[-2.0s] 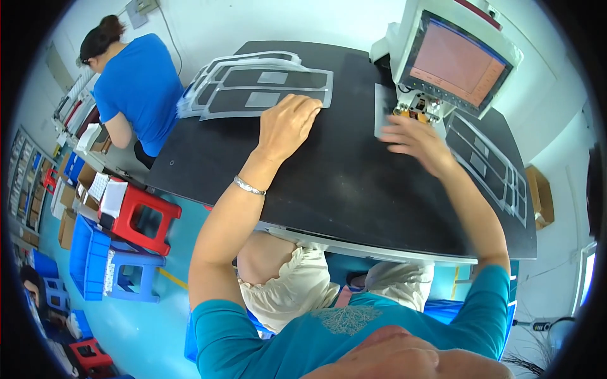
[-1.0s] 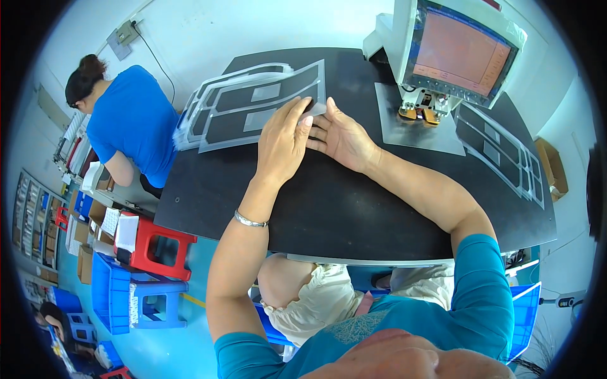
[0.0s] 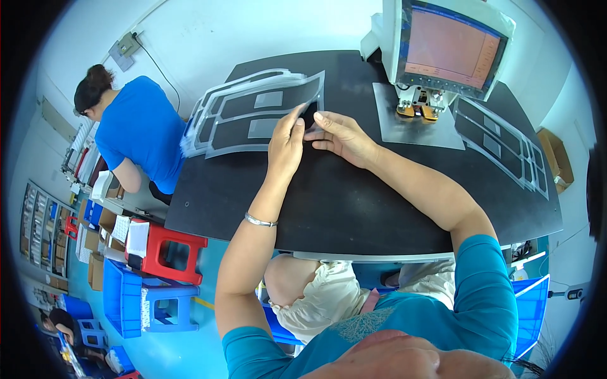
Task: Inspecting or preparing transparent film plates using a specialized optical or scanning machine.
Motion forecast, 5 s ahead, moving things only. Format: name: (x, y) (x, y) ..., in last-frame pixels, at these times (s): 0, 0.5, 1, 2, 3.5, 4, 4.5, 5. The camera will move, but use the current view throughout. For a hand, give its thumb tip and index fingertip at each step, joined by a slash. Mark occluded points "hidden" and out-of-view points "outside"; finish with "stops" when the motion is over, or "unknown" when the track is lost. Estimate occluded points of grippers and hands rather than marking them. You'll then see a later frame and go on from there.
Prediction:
black printed film sheet with clear borders: (266, 114) (273, 101) (378, 148) (382, 143) (377, 130) (375, 121) (364, 113) (363, 113)
left hand: (303, 119)/(303, 104) (312, 140)/(329, 121) (420, 182)/(430, 167) (416, 182)/(434, 167) (416, 158)/(428, 140) (402, 146)/(417, 139) (393, 136)/(406, 124) (388, 134)/(403, 122)
right hand: (318, 113)/(307, 119) (410, 158)/(410, 141) (496, 138)/(495, 132) (480, 141)/(478, 131) (482, 141)/(480, 132) (481, 141)/(478, 132) (481, 141)/(477, 131) (475, 144)/(468, 136)

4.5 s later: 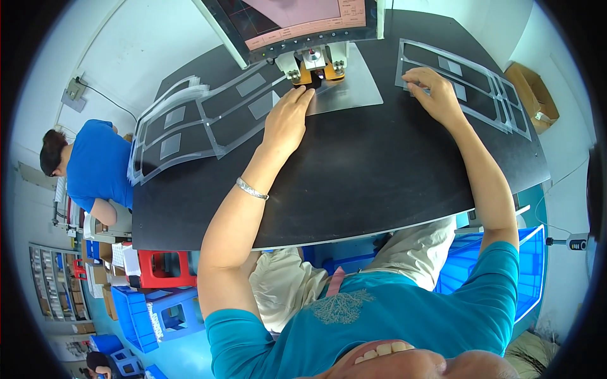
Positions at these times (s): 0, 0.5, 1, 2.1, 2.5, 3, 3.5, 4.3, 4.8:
black printed film sheet with clear borders: (257, 96) (257, 96) (356, 118) (385, 104) (384, 90) (383, 89) (388, 75) (386, 71) (436, 79)
black printed film sheet with clear borders: (172, 131) (172, 131) (172, 131) (172, 131) (173, 130) (226, 119) (231, 121) (236, 126) (273, 125)
left hand: (297, 108)/(309, 90) (290, 108)/(306, 89) (376, 168)/(386, 140) (246, 146)/(263, 117) (205, 138)/(213, 125) (281, 115)/(289, 100) (285, 128)/(292, 110) (292, 131)/(297, 115) (321, 144)/(340, 123)
right hand: (412, 85)/(405, 75) (398, 91)/(391, 84) (407, 96)/(403, 79) (429, 93)/(424, 76) (428, 85)/(429, 69) (428, 83)/(430, 66) (432, 78)/(437, 61) (427, 77)/(434, 57) (463, 79)/(468, 63)

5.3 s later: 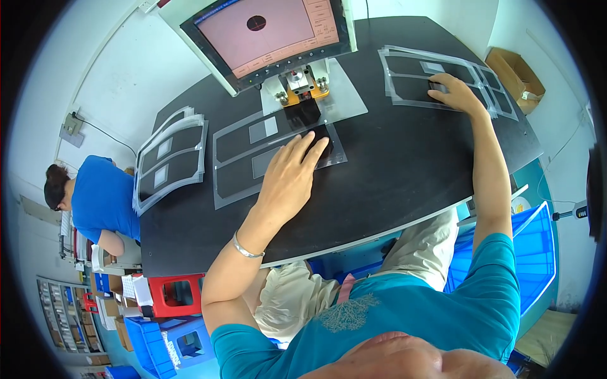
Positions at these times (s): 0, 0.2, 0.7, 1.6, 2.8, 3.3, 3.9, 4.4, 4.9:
black printed film sheet with clear borders: (267, 146) (266, 143) (259, 134) (249, 121) (361, 125) (368, 115) (367, 115) (367, 100) (366, 100)
black printed film sheet with clear borders: (162, 161) (162, 161) (162, 161) (162, 161) (162, 161) (164, 162) (168, 164) (202, 148) (228, 145)
left hand: (304, 161)/(321, 135) (299, 166)/(320, 145) (299, 146)/(311, 121) (281, 134)/(290, 116) (301, 167)/(306, 141) (194, 188)/(192, 161) (182, 188)/(189, 164) (235, 139)/(245, 125) (257, 150)/(273, 127)
right hand: (431, 91)/(431, 78) (424, 87)/(424, 72) (414, 84)/(415, 72) (412, 85)/(410, 73) (404, 95)/(398, 78) (413, 90)/(409, 73) (413, 90)/(408, 73) (415, 82)/(415, 65) (410, 82)/(412, 64)

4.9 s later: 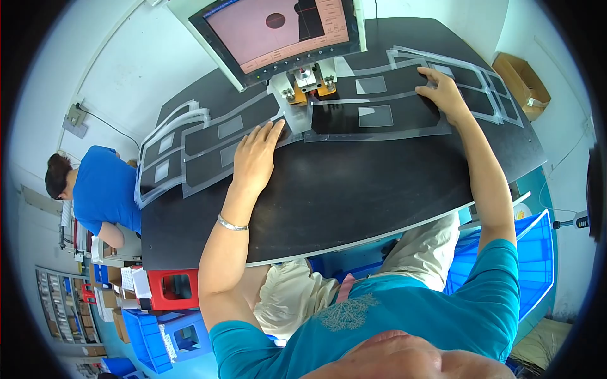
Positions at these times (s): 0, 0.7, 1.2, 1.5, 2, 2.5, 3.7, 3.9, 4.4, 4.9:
black printed film sheet with clear borders: (373, 100) (372, 82) (373, 83) (374, 84) (429, 81) (438, 81) (454, 86) stops
black printed film sheet with clear borders: (232, 140) (235, 145) (235, 145) (235, 146) (269, 142) (270, 143) (263, 131) (262, 127) (256, 116) (254, 117)
left hand: (261, 146)/(278, 124) (280, 146)/(283, 130) (280, 146)/(283, 131) (281, 146)/(284, 130) (318, 156)/(326, 137) (308, 158)/(324, 137) (314, 141)/(318, 119) (309, 139)/(316, 127) (290, 123)/(302, 106) (293, 122)/(300, 109)
right hand: (417, 85)/(419, 67) (419, 79)/(425, 63) (420, 78)/(426, 62) (420, 81)/(425, 59) (466, 76)/(473, 56) (428, 97)/(428, 81) (422, 90)/(422, 75) (421, 91)/(420, 75) (420, 92)/(417, 77) (406, 95)/(401, 81)

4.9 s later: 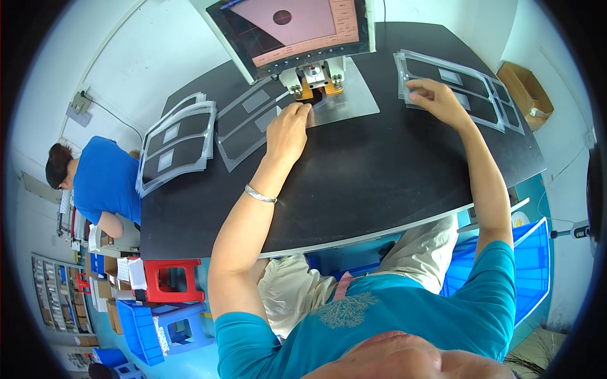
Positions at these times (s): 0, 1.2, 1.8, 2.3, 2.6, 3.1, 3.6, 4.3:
black printed film sheet with clear borders: (262, 111) (376, 117) (377, 113) (375, 103) (377, 102) (379, 93) (381, 87) (380, 85)
black printed film sheet with clear borders: (168, 146) (170, 152) (176, 141) (226, 136) (230, 130) (219, 128) (222, 126) (221, 122)
left hand: (299, 119)/(307, 106) (205, 184)/(195, 156) (172, 158)/(179, 138) (271, 134)/(272, 123) (273, 141)/(269, 125) (241, 114)/(240, 104) (251, 114)/(246, 109) (250, 130)/(262, 111)
right hand: (411, 98)/(407, 84) (422, 93)/(419, 79) (422, 90)/(420, 75) (423, 86)/(424, 70) (425, 81)/(426, 69) (424, 84)/(426, 70) (426, 82)/(432, 69) (430, 83)/(434, 62)

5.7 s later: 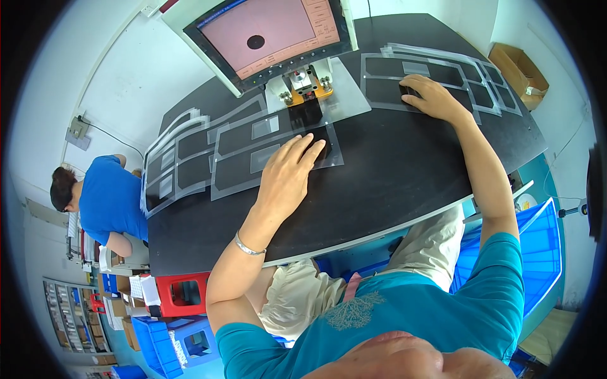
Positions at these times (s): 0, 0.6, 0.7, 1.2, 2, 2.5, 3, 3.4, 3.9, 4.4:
black printed film sheet with clear borders: (267, 142) (263, 132) (263, 132) (264, 131) (256, 116) (257, 118) (363, 118) (367, 115) (368, 114) (370, 100)
black printed film sheet with clear borders: (217, 147) (217, 147) (217, 147) (217, 147) (217, 147) (217, 147) (217, 147) (220, 147) (223, 139) (229, 143)
left hand: (304, 160)/(319, 143) (315, 140)/(316, 122) (315, 140)/(315, 120) (305, 146)/(309, 130) (292, 124)/(297, 111) (290, 129)/(300, 114) (280, 172)/(297, 146) (240, 166)/(255, 141) (253, 139)/(259, 120) (269, 148)/(271, 133)
right hand: (405, 95)/(405, 81) (408, 97)/(406, 83) (408, 97)/(406, 83) (408, 97)/(407, 83) (407, 93)/(405, 80) (378, 101)/(370, 96) (409, 92)/(402, 76) (412, 91)/(405, 76) (411, 91)/(405, 73) (414, 83)/(412, 65)

